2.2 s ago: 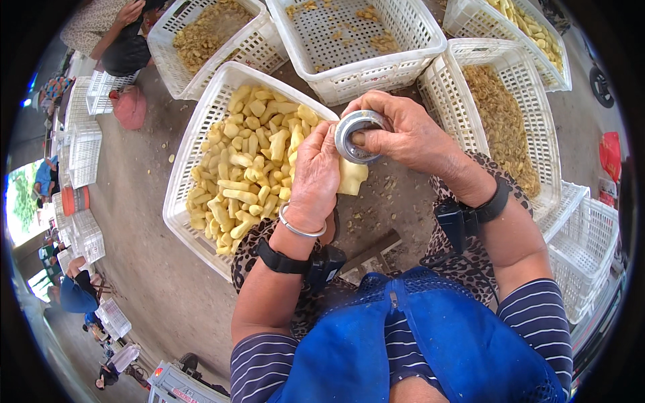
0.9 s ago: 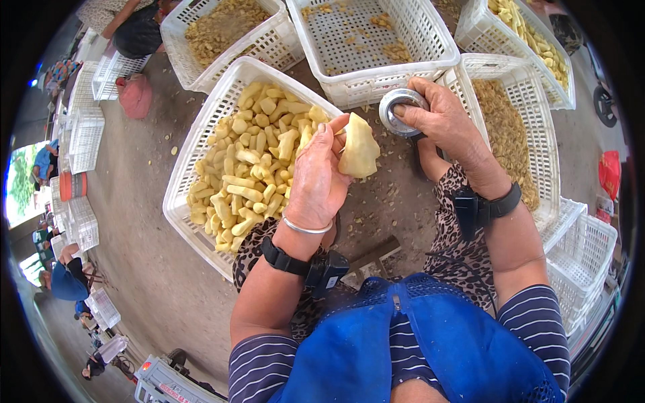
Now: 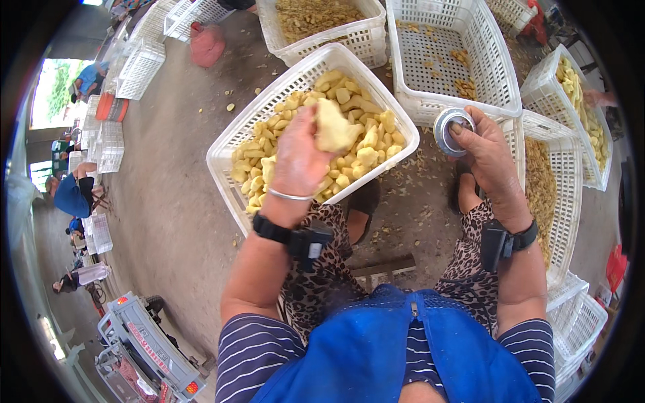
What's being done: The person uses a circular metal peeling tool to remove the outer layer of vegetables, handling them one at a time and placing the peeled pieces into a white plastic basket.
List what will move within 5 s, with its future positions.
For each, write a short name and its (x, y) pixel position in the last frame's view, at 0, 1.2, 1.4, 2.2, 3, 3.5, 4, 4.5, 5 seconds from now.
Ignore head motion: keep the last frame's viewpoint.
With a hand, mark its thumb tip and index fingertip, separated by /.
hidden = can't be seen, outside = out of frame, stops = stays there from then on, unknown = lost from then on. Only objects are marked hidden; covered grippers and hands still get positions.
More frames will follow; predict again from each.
round metal peeler: (455, 132) (367, 163) (372, 170) (379, 161) (521, 71) (463, 175) (452, 172) (559, 101) (505, 83)
small piece of peeled ginger: hidden hidden hidden hidden (421, 97) (467, 94) (465, 114) (465, 133) (457, 134)
left hand: (344, 135)/(331, 111) (282, 158)/(277, 153) (275, 143)/(268, 138) (273, 160)/(269, 146) (407, 86)/(418, 86) (467, 78)/(463, 81) (455, 115)/(454, 119) (450, 135)/(455, 138) (444, 142)/(453, 136)
right hand: (457, 121)/(452, 112) (365, 166)/(366, 162) (368, 171)/(367, 166) (373, 161)/(373, 155) (520, 68)/(512, 60) (461, 171)/(459, 153) (446, 177)/(445, 162) (564, 100)/(558, 88) (498, 89)/(495, 79)

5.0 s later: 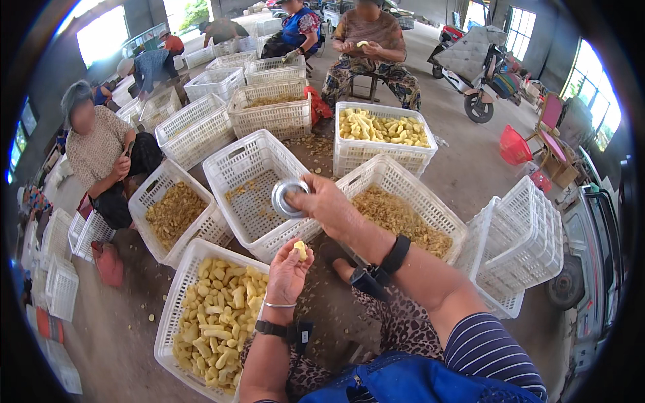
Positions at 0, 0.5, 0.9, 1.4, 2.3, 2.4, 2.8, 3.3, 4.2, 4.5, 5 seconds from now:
round metal peeler: (291, 197) (300, 231) (297, 239) (289, 252) (298, 242) (297, 244) (303, 235) (296, 248) (358, 187) (354, 240) (349, 262)
small piece of peeled ginger: (300, 250) (291, 253) (287, 259) (285, 273) (285, 262) (286, 263) (289, 264) (290, 269) (337, 232) (325, 214) (334, 212)
left hand: (296, 262)/(300, 253) (297, 264)/(296, 247) (298, 270)/(284, 251) (295, 287)/(281, 278) (282, 272)/(284, 262) (283, 272)/(285, 264) (287, 272)/(290, 262) (294, 278)/(285, 263) (335, 235)/(334, 229) (325, 204)/(322, 203) (339, 213)/(330, 208)
right hand: (288, 207)/(287, 200) (297, 225)/(295, 221) (296, 233)/(292, 228) (288, 256)/(287, 247) (294, 237)/(295, 234) (294, 240)/(293, 236) (299, 228)/(299, 227) (293, 246)/(293, 242) (357, 184)/(356, 182) (352, 239)/(347, 233) (350, 262)/(331, 249)

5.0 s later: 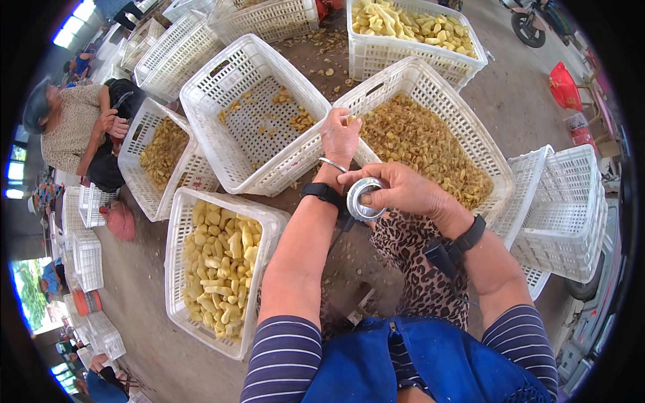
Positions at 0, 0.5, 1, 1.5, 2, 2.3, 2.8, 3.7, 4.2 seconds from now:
round metal peeler: (368, 199) (387, 193) (388, 202) (356, 242) (402, 137) (366, 83) (332, 143) (280, 190) (256, 227)
small piece of peeled ginger: (353, 121) (356, 117) (349, 130) (352, 134) (340, 148) (265, 181) (237, 219) hidden hidden
white plastic basket of peeled ginger: (222, 268) (222, 268) (222, 268) (222, 268) (222, 268) (222, 268) (222, 268) (229, 265) (241, 258)
left hand: (358, 122)/(348, 116) (364, 119)/(354, 107) (356, 130)/(346, 120) (357, 136)/(347, 125) (335, 137)/(338, 137) (246, 175)/(265, 167) (222, 224)/(232, 213) (232, 334)/(211, 336) (236, 330)/(214, 335)
right hand: (369, 201)/(345, 179) (384, 195)/(365, 177) (384, 198)/(367, 181) (358, 248)/(335, 232) (410, 130)/(397, 126) (377, 75)/(362, 74) (331, 133)/(325, 126) (271, 185)/(270, 179) (248, 228)/(250, 219)

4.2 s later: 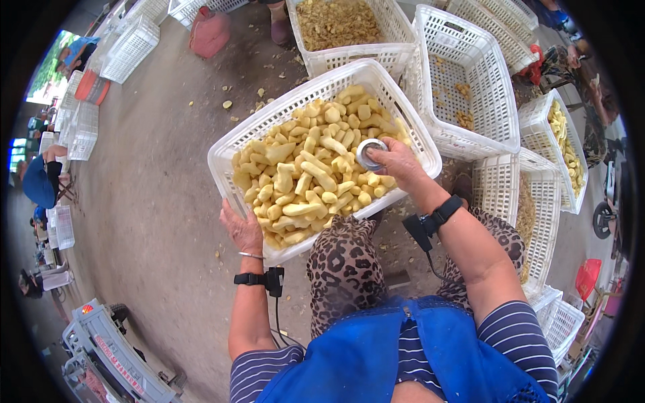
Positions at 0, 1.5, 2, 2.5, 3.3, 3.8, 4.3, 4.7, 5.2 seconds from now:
round metal peeler: (372, 154) (216, 216) stops
left hand: (249, 222)/(223, 210) (196, 227)/(201, 225) stops
right hand: (368, 149)/(370, 143) (365, 126)/(374, 105) (352, 144)/(355, 128) (363, 128)/(369, 111) (351, 117)/(364, 118) (348, 124)/(356, 119) (314, 171)/(321, 147) (350, 136)/(337, 116) (380, 138)/(368, 128)

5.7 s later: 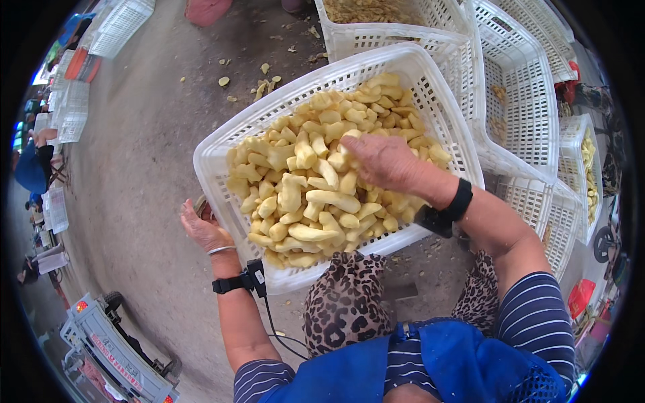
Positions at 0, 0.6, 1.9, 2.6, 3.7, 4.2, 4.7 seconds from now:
round metal peeler: (203, 209) (258, 192) (399, 148) (524, 172) (524, 196) (535, 198) (527, 196)
long tapered piece of ginger: hidden hidden (315, 133) (497, 190) (484, 201) (489, 188) (481, 201)
left hand: (187, 214)/(194, 209) (255, 196)/(242, 169) (303, 133)/(304, 110) (495, 204)/(501, 177) (486, 193)/(488, 191) (488, 198)/(483, 178) (483, 185)/(489, 188)
right hand: (363, 164)/(349, 144) (328, 218)/(314, 181) (399, 143)/(390, 130) (530, 168)/(520, 151) (530, 190)/(527, 183) (541, 193)/(534, 181) (530, 191)/(525, 181)

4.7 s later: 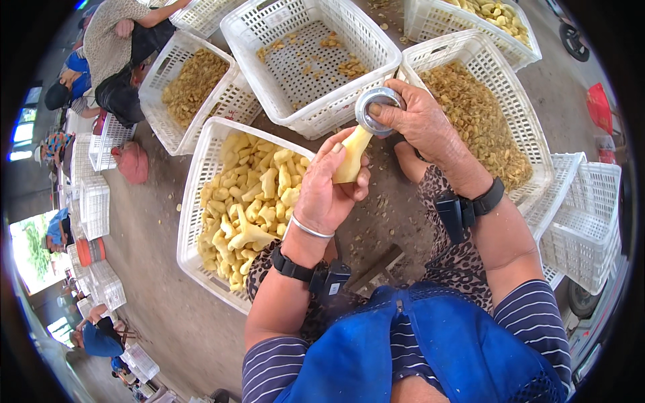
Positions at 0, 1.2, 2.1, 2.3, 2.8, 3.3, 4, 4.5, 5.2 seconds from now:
round metal peeler: (380, 111) (401, 90) (372, 125) (371, 124) (363, 133) (362, 128) (374, 115) (356, 156) (373, 119)
long tapered piece of ginger: (352, 155) (350, 155) (353, 151) (345, 142) (336, 162) (353, 172) (361, 170) (345, 182) (360, 168)
left hand: (334, 146)/(355, 136) (333, 142)/(343, 131) (325, 137)/(342, 131) (325, 142)/(324, 122) (318, 145)/(339, 134) (335, 146)/(357, 147) (351, 145)/(367, 141) (335, 145)/(355, 140) (346, 148)/(365, 145)
right hand: (373, 106)/(369, 101) (386, 87)/(384, 78) (364, 124)/(358, 113) (362, 119)/(356, 109) (356, 132)/(353, 118) (355, 132)/(359, 123) (366, 109)/(365, 106) (350, 159)/(343, 137) (363, 121)/(361, 112)

